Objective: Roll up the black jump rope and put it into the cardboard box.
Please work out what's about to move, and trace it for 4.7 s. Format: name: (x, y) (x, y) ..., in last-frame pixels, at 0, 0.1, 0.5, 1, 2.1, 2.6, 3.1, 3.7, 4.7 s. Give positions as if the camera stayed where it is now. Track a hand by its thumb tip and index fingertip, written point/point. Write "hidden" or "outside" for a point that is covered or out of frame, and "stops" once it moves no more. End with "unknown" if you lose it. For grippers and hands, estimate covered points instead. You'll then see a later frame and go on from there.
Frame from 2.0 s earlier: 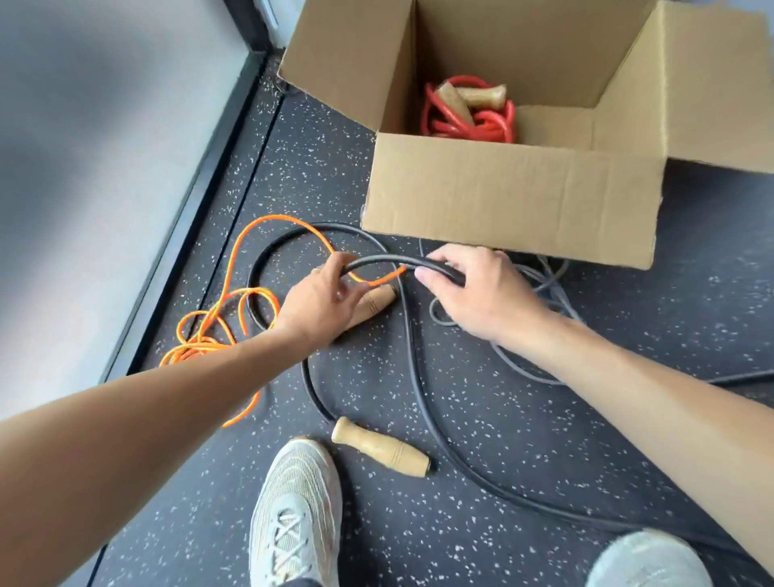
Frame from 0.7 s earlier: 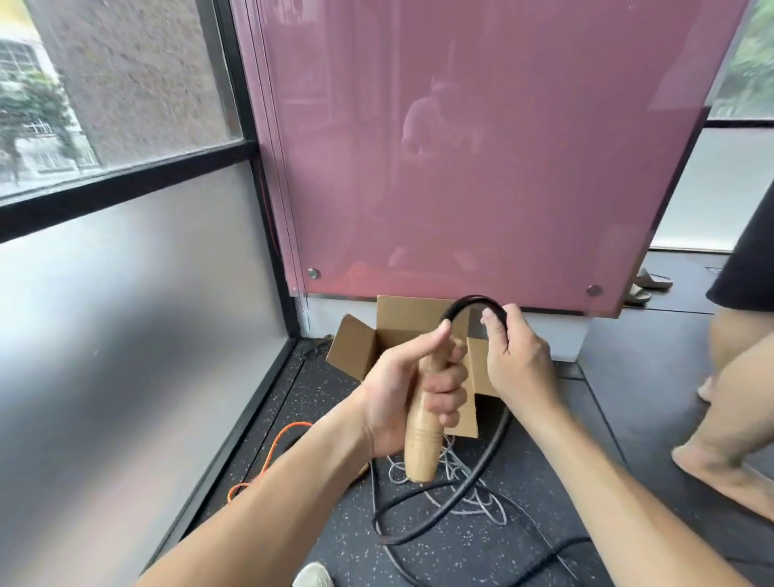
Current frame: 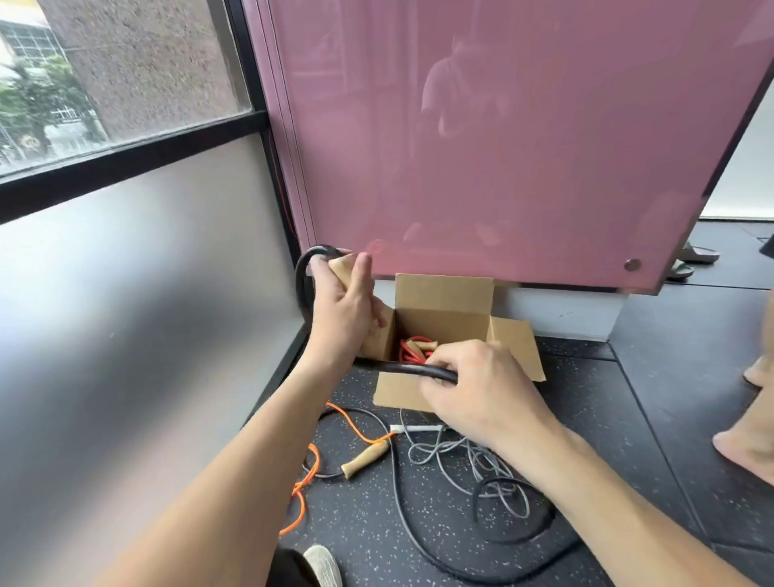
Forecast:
black jump rope with wooden handles: (381, 366) (390, 372) (485, 392) (335, 357) (333, 343) (408, 402) (399, 368) (319, 315) (442, 391)
left hand: (360, 251)/(349, 267) (411, 282)/(392, 300) (542, 452)/(513, 434) (352, 247)/(326, 286) (333, 247)/(311, 277) (481, 417)/(433, 430) (419, 340)/(446, 318) (399, 275)/(351, 307) (467, 364)/(487, 354)
right hand: (422, 379)/(429, 392) (441, 368)/(452, 369) (502, 327)/(516, 336) (387, 421)/(395, 417) (360, 445)/(376, 438) (475, 352)/(480, 349) (474, 378)/(483, 378) (440, 389)/(428, 406) (417, 374)/(438, 380)

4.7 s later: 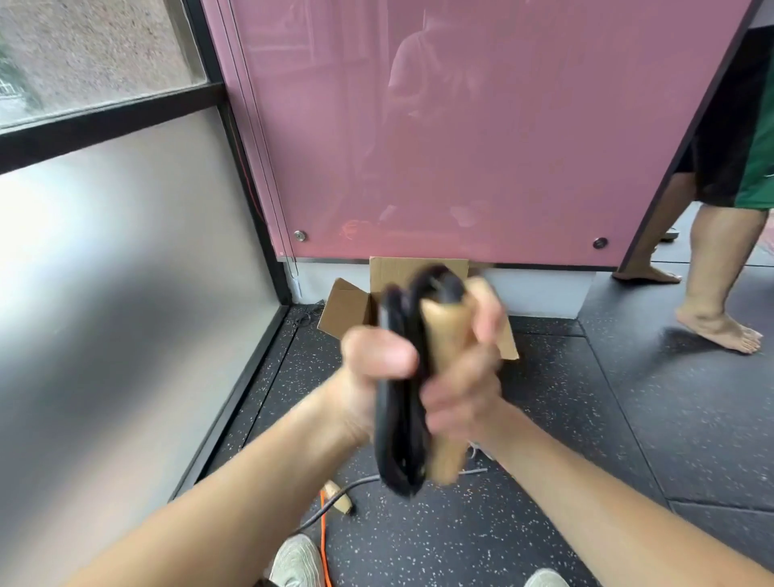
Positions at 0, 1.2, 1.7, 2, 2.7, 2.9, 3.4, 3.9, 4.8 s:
black jump rope with wooden handles: (411, 375) (328, 351) (304, 355) (351, 404) (302, 320) (264, 320) (340, 384) (357, 420) (420, 394)
left hand: (432, 346)/(456, 335) (272, 252)/(390, 268) (375, 336)/(354, 359) (434, 431)/(425, 437) (300, 247)/(324, 255) (317, 263)/(315, 297) (407, 400)/(402, 390) (413, 415)/(405, 455) (433, 382)/(426, 370)
right hand: (387, 359)/(409, 364) (405, 376)/(421, 383) (405, 384)/(395, 382) (434, 338)/(439, 342) (341, 503)/(346, 456) (358, 487)/(335, 452) (411, 403)/(373, 322) (415, 421)/(397, 399) (441, 363)/(447, 353)

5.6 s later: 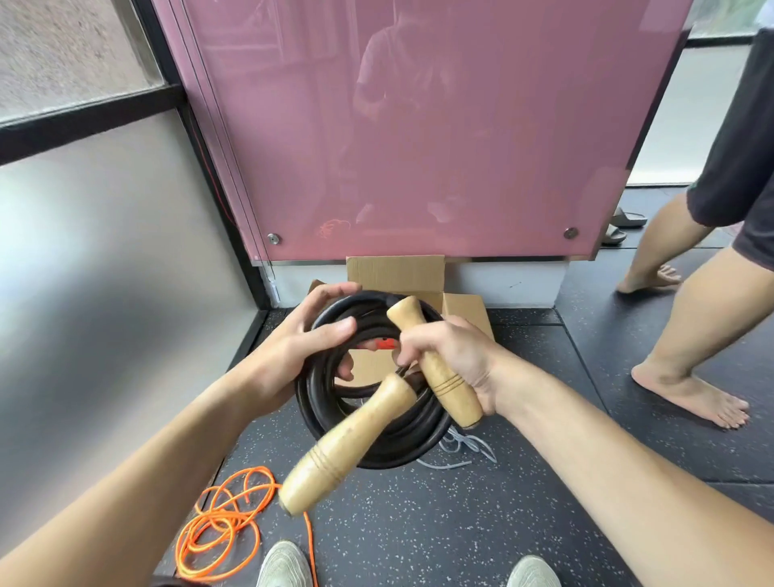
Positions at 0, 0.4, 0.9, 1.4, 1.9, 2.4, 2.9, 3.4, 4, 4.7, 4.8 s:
black jump rope with wooden handles: (377, 387) (371, 332) (368, 333) (378, 323) (380, 344) (373, 330) (387, 329) (380, 342) (382, 343) (390, 328) (385, 329)
left hand: (357, 329)/(363, 296) (328, 335)/(336, 266) (261, 284)/(339, 265) (309, 261)/(324, 242) (315, 303)/(348, 266) (313, 305)/(328, 245) (340, 308)/(336, 244) (335, 359)/(345, 255) (354, 379)/(357, 268) (353, 293)/(350, 238) (350, 296)/(349, 243)
right hand: (400, 363)/(401, 361) (410, 317)/(387, 319) (408, 321)/(398, 325) (420, 284)/(386, 313) (420, 315)/(416, 320) (448, 293)/(394, 314) (457, 315)/(402, 295) (419, 319)/(404, 330) (403, 307)/(407, 319) (438, 310)/(399, 315) (425, 310)/(395, 321)

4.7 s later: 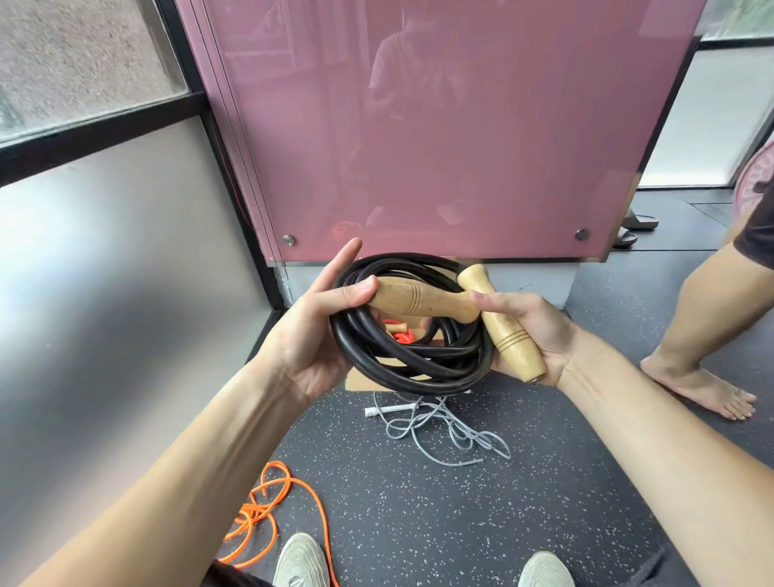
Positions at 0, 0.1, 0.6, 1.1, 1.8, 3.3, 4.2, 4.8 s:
black jump rope with wooden handles: (414, 322) (408, 323) (398, 347) (413, 301) (424, 322) (411, 326) (410, 318) (426, 328)
left hand: (381, 288)/(376, 237) (377, 291)/(375, 242) (363, 340)/(381, 322) (388, 282)/(388, 279) (409, 330)/(406, 319) (406, 327)/(400, 329) (408, 403)/(410, 405) (402, 315)/(390, 318)
right hand: (460, 304)/(420, 310) (447, 304)/(416, 316) (421, 325)/(419, 318) (423, 289)/(434, 282) (423, 315)/(426, 306) (416, 328)/(412, 319) (397, 337)/(394, 334) (416, 344)/(435, 329)

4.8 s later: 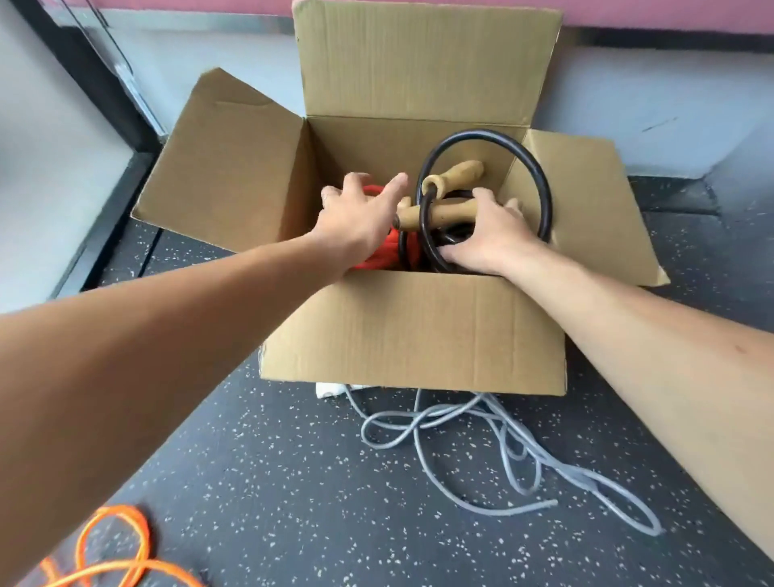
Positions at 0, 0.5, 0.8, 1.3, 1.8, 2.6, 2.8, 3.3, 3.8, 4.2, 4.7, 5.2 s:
black jump rope with wooden handles: (460, 212) (469, 216) (455, 220) (452, 230) (450, 231) (453, 223) (453, 220) (435, 211) (445, 220) (446, 225) (458, 242) (460, 249)
left hand: (406, 176)/(374, 181) (460, 233)/(428, 217) (452, 233)/(421, 217) (401, 257)/(377, 226) (409, 228)/(397, 233) (408, 230)/(389, 230) (402, 224)/(390, 225) (397, 242)/(384, 243) (418, 235)/(394, 200) (423, 232)/(391, 199) (465, 218)/(438, 225) (437, 209)/(417, 216)
right hand: (434, 251)/(477, 213) (445, 267)/(459, 244) (489, 179)/(484, 171) (496, 219)/(492, 217) (488, 214)/(492, 212) (483, 208)/(487, 201) (476, 207)/(479, 195) (489, 230)/(496, 222) (494, 245)/(500, 228) (479, 244)/(488, 207) (455, 266)/(473, 271) (456, 232)/(448, 237)

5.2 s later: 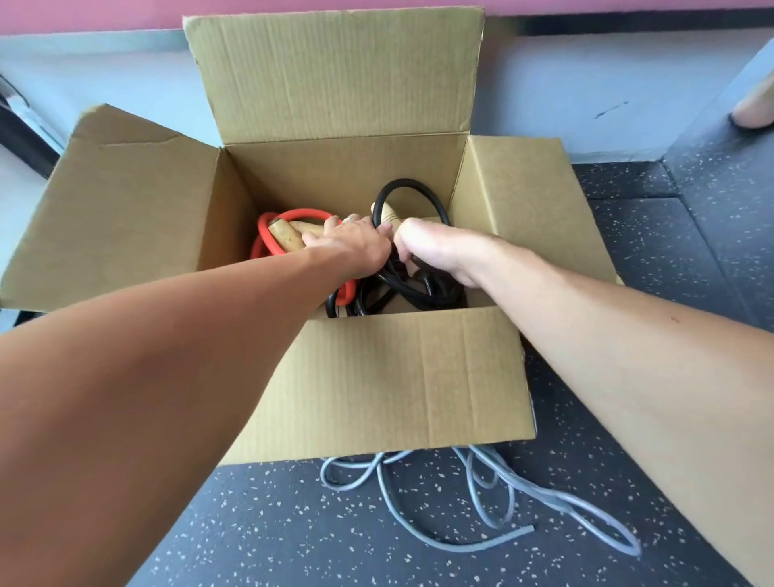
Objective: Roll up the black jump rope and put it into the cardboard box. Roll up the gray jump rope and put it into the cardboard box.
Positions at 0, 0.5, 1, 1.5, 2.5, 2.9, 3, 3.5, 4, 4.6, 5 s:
gray jump rope with white handle: (478, 484) (478, 484) (478, 484) (478, 484) (478, 484) (478, 484) (478, 484) (444, 525) hidden hidden hidden
left hand: (382, 225)/(366, 231) (384, 233)/(374, 199) (381, 238)/(373, 205) (381, 245)/(378, 224) (315, 231)/(316, 268) (273, 534)/(258, 550) (302, 548)/(290, 548) outside/(355, 581) unknown
right hand: (398, 252)/(389, 258) (404, 224)/(394, 227) (394, 229)/(408, 253) (404, 229)/(417, 209) (395, 230)/(360, 232) (337, 563)/(306, 566) outside/(325, 550) outside/(383, 554) unknown

